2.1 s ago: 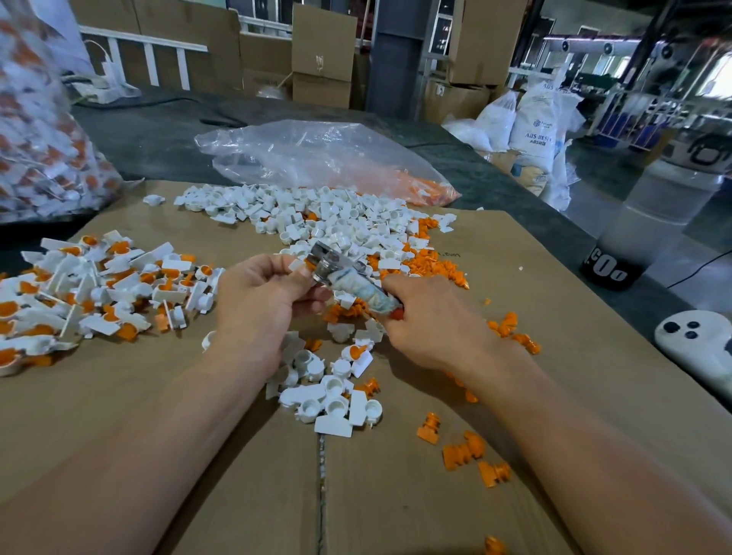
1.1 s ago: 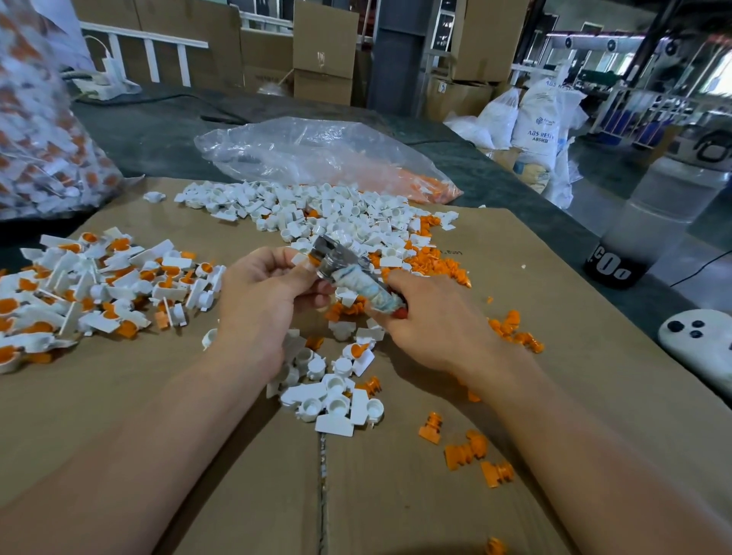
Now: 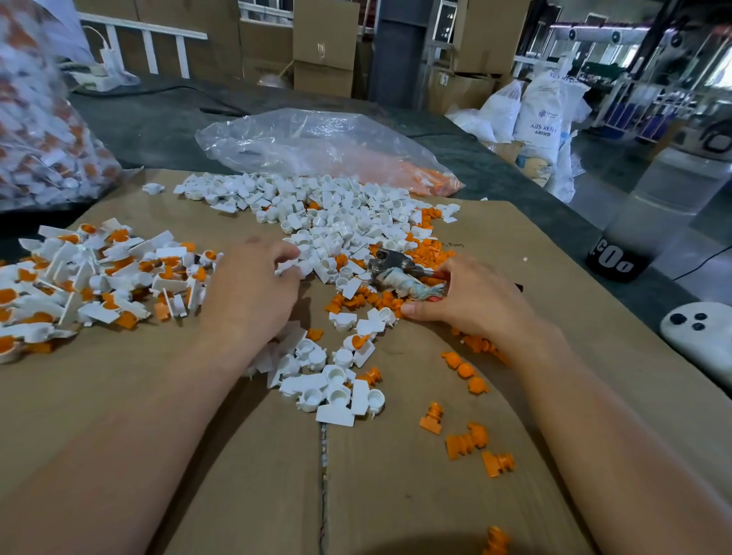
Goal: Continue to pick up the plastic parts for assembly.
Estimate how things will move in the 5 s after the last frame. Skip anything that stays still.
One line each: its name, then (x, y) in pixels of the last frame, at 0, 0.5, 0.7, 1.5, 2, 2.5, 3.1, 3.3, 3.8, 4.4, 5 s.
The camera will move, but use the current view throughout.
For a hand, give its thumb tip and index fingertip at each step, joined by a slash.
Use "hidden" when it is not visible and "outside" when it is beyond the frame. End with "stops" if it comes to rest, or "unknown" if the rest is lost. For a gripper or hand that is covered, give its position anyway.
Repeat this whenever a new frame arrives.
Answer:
red-handled pliers with cloth wrap: (414, 278) (410, 282) (409, 278) (495, 293) stops
white plastic part: hidden (298, 293) (302, 291) (338, 272) (340, 274) (350, 280) (358, 287) (357, 289) (355, 287) (353, 293) (347, 296)
orange plastic plug: hidden hidden hidden hidden (382, 263) (360, 275) (366, 280) (365, 281) (361, 278) (364, 286) (362, 293)
left hand: (291, 254)/(295, 238) (290, 284)/(300, 278) (297, 277)/(300, 275) (333, 272)/(345, 267) (335, 272)/(345, 264) (350, 264)/(354, 281) (354, 289)/(364, 288) (352, 289)/(363, 291) (350, 287)/(365, 294) (354, 292)/(372, 297) (352, 292)/(351, 295)
right hand: (395, 303)/(433, 272) (385, 318)/(422, 275) (383, 295)/(417, 263) (346, 300)/(354, 291) (381, 261)/(364, 253) (357, 275)/(360, 265) (362, 280)/(366, 270) (361, 278)/(365, 271) (358, 279)/(362, 274) (361, 293)/(359, 279) (354, 311)/(355, 278)

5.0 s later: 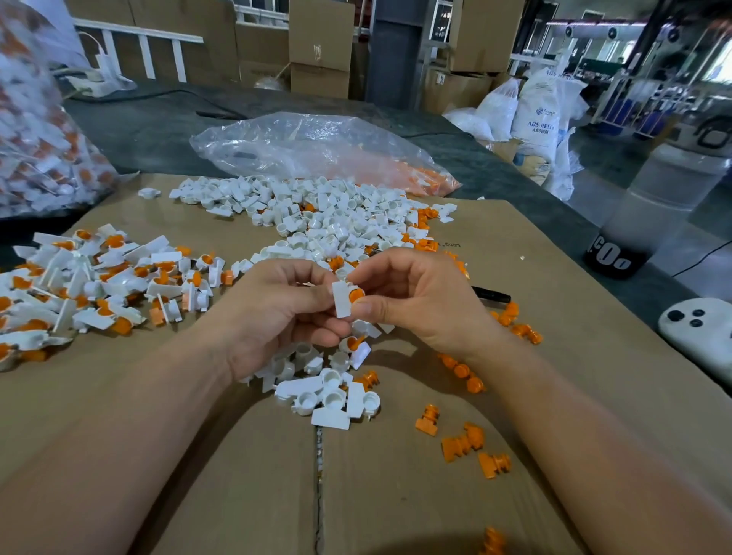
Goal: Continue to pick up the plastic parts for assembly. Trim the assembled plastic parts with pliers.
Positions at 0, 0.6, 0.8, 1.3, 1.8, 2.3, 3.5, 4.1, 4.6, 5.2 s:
red-handled pliers with cloth wrap: (484, 294) (484, 294) (484, 294) (484, 294) (484, 294) (484, 294) (484, 294) (403, 282) (417, 255) (369, 254)
white plastic part: (341, 299) (336, 288) (336, 291) (334, 290) (335, 292) (334, 294) (325, 280) (326, 280) (319, 271) (306, 246)
orange plastic plug: (356, 295) (350, 293) (351, 295) (348, 292) (348, 293) (348, 296) (337, 275) (338, 276) (330, 265) (315, 240)
left hand: (346, 294)/(345, 297) (350, 295)/(349, 294) (347, 301)/(346, 298) (349, 301)/(346, 298) (345, 306)/(341, 299) (344, 302)/(343, 300) (336, 282)/(330, 277) (339, 283)/(332, 278) (330, 272)/(323, 268) (314, 245)/(310, 242)
right hand: (347, 313)/(348, 280) (338, 318)/(335, 272) (344, 305)/(341, 259) (347, 308)/(337, 259) (342, 303)/(333, 262) (344, 317)/(336, 268) (399, 311)/(426, 255) (394, 318)/(416, 272) (435, 280)/(428, 260) (397, 288)/(379, 250)

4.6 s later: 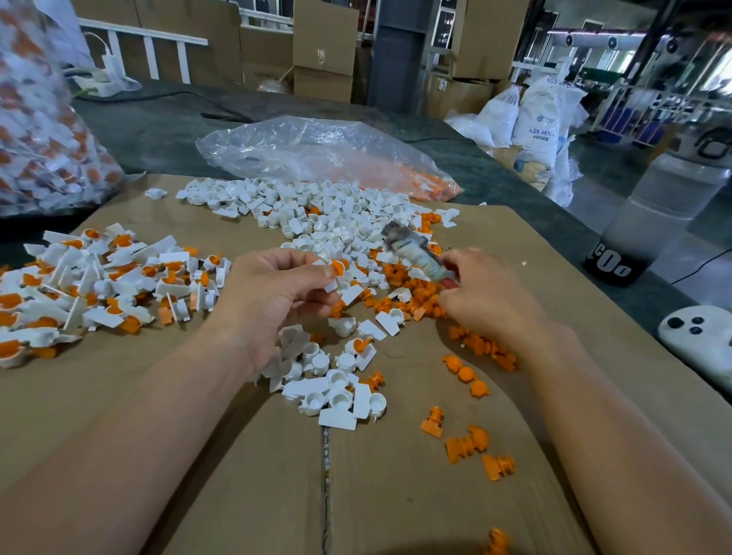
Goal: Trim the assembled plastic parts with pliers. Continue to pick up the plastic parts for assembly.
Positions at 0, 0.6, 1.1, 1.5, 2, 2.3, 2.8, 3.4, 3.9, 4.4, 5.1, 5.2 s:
red-handled pliers with cloth wrap: (426, 259) (387, 258) (374, 268) (374, 270) (371, 278) (364, 281) (364, 281) (408, 268) (408, 280) (409, 287) (408, 286) (384, 269)
white plastic part: (327, 274) (314, 248) (313, 245) (314, 246) (308, 254) (301, 257) (302, 256) (202, 223) hidden hidden hidden hidden
orange plastic plug: (337, 268) (323, 242) (325, 240) (324, 242) (319, 251) (313, 255) (314, 255) (188, 217) hidden hidden hidden hidden
left hand: (338, 274)/(331, 271) (322, 247)/(319, 245) (329, 248)/(320, 240) (328, 250)/(322, 245) (320, 255)/(316, 254) (315, 260)/(313, 257) (316, 261)/(312, 257) (192, 218)/(219, 233) (202, 234)/(208, 223) (307, 283)/(334, 256) (314, 270)/(321, 271) (319, 267)/(322, 269)
right hand: (439, 284)/(432, 264) (402, 291)/(385, 254) (391, 303)/(379, 278) (389, 302)/(382, 290) (384, 306)/(378, 298) (379, 309)/(379, 305) (380, 306)/(379, 301) (387, 293)/(415, 252) (386, 301)/(417, 265) (381, 311)/(413, 271) (385, 306)/(410, 267) (384, 290)/(403, 252)

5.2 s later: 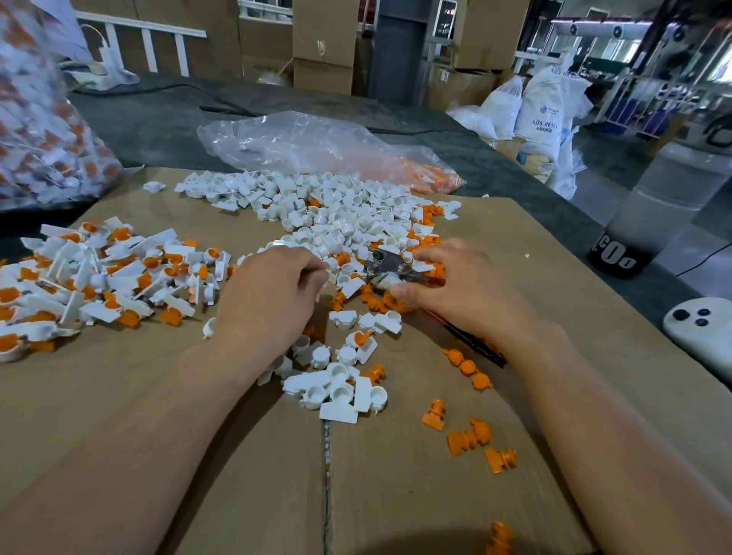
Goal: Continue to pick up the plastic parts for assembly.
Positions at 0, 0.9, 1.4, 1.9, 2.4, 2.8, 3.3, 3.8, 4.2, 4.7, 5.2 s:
white plastic part: (324, 276) (331, 274) (334, 265) (327, 260) (322, 255) (325, 259) (329, 262) (338, 269) (355, 285) stops
left hand: (320, 259)/(323, 261) (346, 270)/(344, 265) (330, 258)/(344, 258) (328, 261)/(333, 246) (323, 252)/(326, 237) (325, 258)/(330, 243) (329, 261)/(335, 247) (339, 276)/(345, 259) (352, 292)/(363, 278) (356, 301)/(363, 282) (357, 295)/(363, 279)
right hand: (386, 282)/(404, 244) (362, 330)/(349, 299) (363, 337)/(348, 291) (378, 297)/(359, 284) (385, 300)/(366, 275) (365, 307)/(358, 281) (392, 302)/(368, 283) (383, 268)/(375, 267) (373, 276)/(367, 271) (368, 280)/(366, 278) (365, 276)/(368, 274)

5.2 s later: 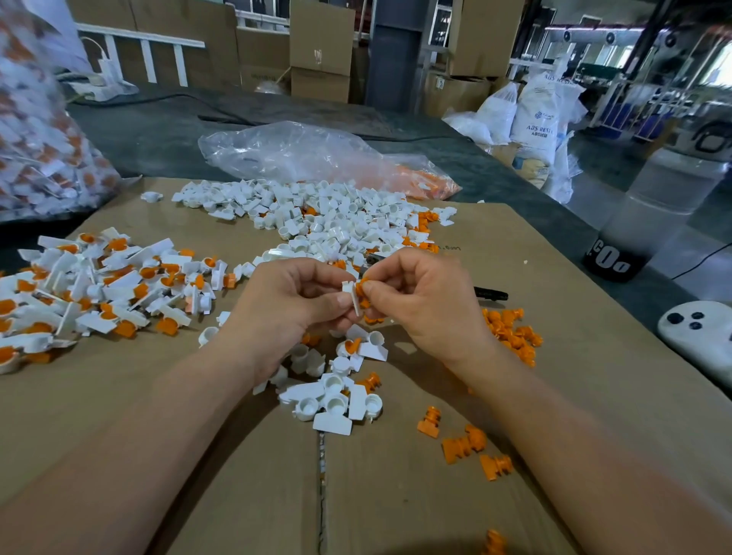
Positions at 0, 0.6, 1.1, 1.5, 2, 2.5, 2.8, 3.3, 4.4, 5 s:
left hand: (351, 302)/(357, 286) (350, 302)/(358, 286) (348, 303)/(358, 284) (345, 304)/(358, 286) (357, 306)/(369, 288) (354, 296)/(367, 274) (354, 298)/(354, 284) (357, 306)/(361, 291) (356, 303)/(357, 293) (350, 302)/(346, 296)
right hand: (359, 283)/(362, 282) (358, 283)/(358, 280) (358, 289)/(357, 286) (358, 293)/(358, 290) (359, 290)/(361, 289) (349, 303)/(359, 291) (351, 312)/(349, 265) (354, 300)/(350, 255) (359, 299)/(348, 291) (358, 296)/(344, 293)

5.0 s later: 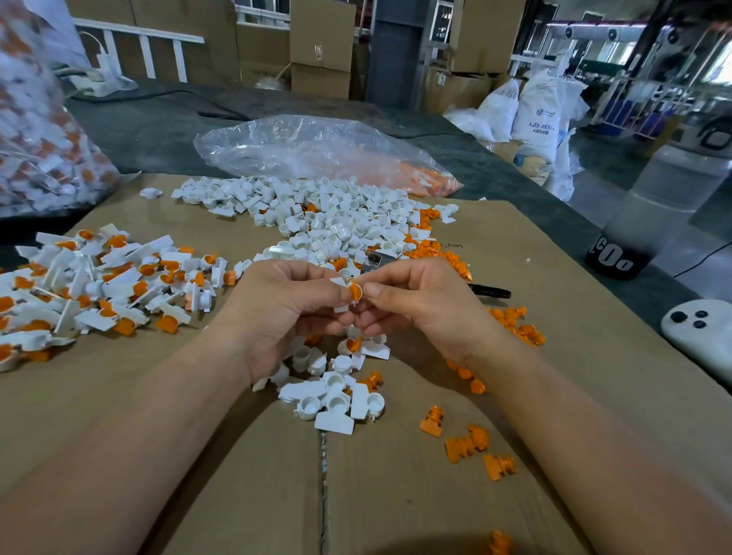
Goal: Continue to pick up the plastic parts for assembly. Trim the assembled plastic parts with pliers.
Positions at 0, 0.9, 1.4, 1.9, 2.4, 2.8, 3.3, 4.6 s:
red-handled pliers with cloth wrap: (480, 289) (480, 289) (480, 289) (480, 289) (419, 290) (418, 278) (410, 263) (370, 248)
white plastic part: (341, 291) (342, 291) (342, 290) (335, 281) (336, 280) (331, 273) (324, 267) (297, 240)
orange plastic plug: (355, 293) (355, 293) (357, 292) (349, 279) (348, 281) (344, 273) (337, 264) (310, 235)
left hand: (353, 300)/(349, 294) (355, 306)/(350, 296) (355, 303)/(350, 296) (347, 290)/(341, 283) (348, 291)/(341, 280) (345, 282)/(338, 272) (337, 275)/(333, 267) (312, 243)/(306, 235)
right hand: (360, 294)/(346, 291) (348, 303)/(340, 259) (342, 314)/(339, 275) (421, 319)/(437, 259) (431, 341)/(447, 288) (445, 296)/(456, 285) (430, 282)/(449, 277) (381, 277)/(390, 263)

